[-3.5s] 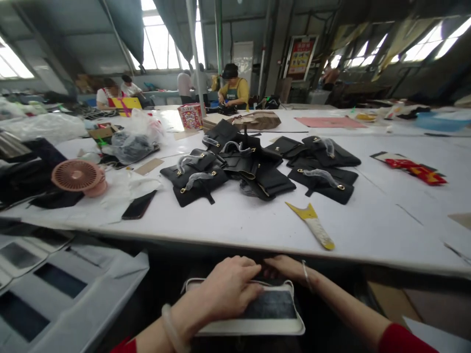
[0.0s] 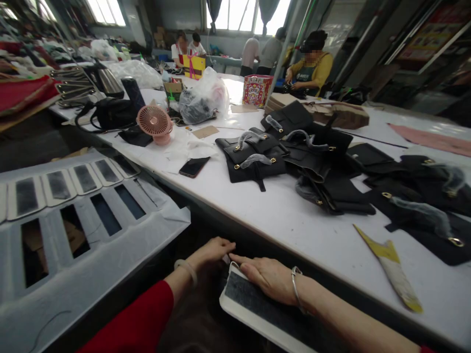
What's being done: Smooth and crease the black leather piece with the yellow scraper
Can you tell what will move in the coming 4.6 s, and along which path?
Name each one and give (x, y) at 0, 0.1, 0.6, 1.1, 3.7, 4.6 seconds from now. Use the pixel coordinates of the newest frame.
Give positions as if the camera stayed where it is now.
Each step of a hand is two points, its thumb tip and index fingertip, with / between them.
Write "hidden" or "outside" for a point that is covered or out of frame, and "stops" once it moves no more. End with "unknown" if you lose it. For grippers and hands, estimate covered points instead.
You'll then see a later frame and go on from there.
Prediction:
black leather piece with white-edged panel: (269, 310) (272, 311) (287, 311) (284, 307) (274, 298) (286, 310)
left hand: (241, 240)/(239, 251) (250, 241)/(244, 255) (255, 272)/(250, 276) (263, 274)/(268, 258) outside/(329, 337) (290, 332)/(295, 347)
right hand: (241, 265)/(230, 256) (250, 268)/(239, 257) (309, 298)/(291, 281) (295, 289)/(279, 274) outside outside

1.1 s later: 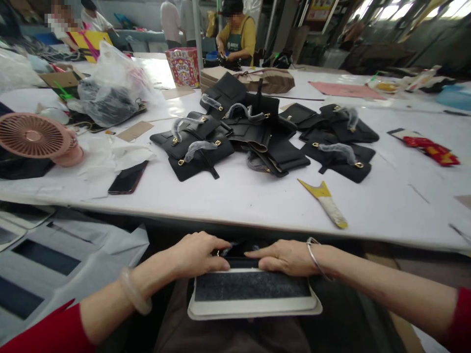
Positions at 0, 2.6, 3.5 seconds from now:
black leather piece with white-edged panel: (252, 286) (246, 279) (254, 290)
left hand: (227, 267)/(232, 246) (294, 304)/(291, 291) (258, 310)/(264, 322)
right hand: (257, 266)/(245, 256) (302, 301)/(286, 303) (267, 341)/(273, 326)

